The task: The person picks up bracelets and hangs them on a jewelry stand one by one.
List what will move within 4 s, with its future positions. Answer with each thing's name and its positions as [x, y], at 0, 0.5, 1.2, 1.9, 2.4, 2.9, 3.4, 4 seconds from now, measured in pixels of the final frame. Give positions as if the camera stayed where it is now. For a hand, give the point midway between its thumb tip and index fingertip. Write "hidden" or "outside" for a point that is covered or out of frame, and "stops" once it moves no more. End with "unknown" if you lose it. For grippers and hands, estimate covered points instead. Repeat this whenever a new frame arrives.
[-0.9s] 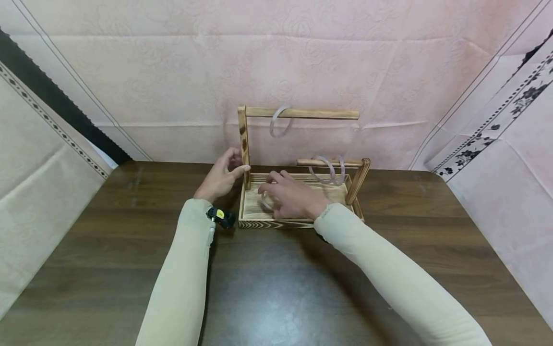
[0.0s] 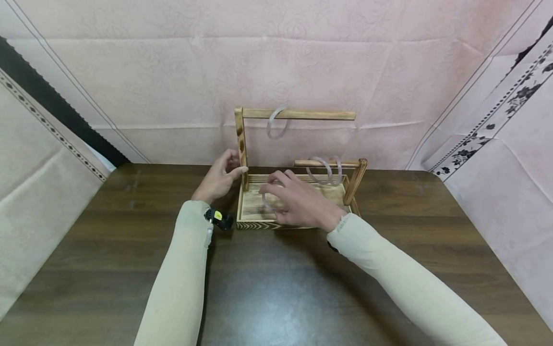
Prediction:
translucent pale bangle bracelet: [272, 200] [278, 198] [289, 190] [300, 177] [305, 170] [318, 165] [326, 155] [334, 144]
right hand: [265, 204] [271, 200] [279, 192] [290, 180] [299, 171] [309, 160] [318, 151] [326, 141]

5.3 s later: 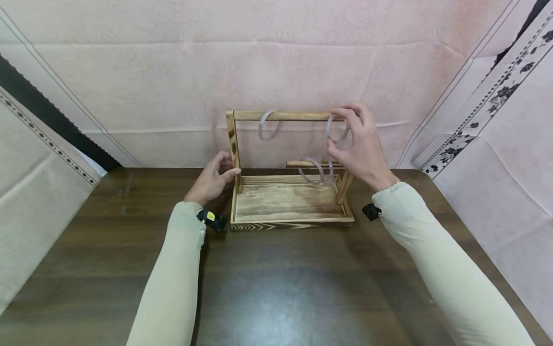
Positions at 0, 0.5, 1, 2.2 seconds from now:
translucent pale bangle bracelet: [338, 128] [335, 126] [329, 126] [309, 127]
right hand: [329, 126] [327, 125] [320, 126] [300, 128]

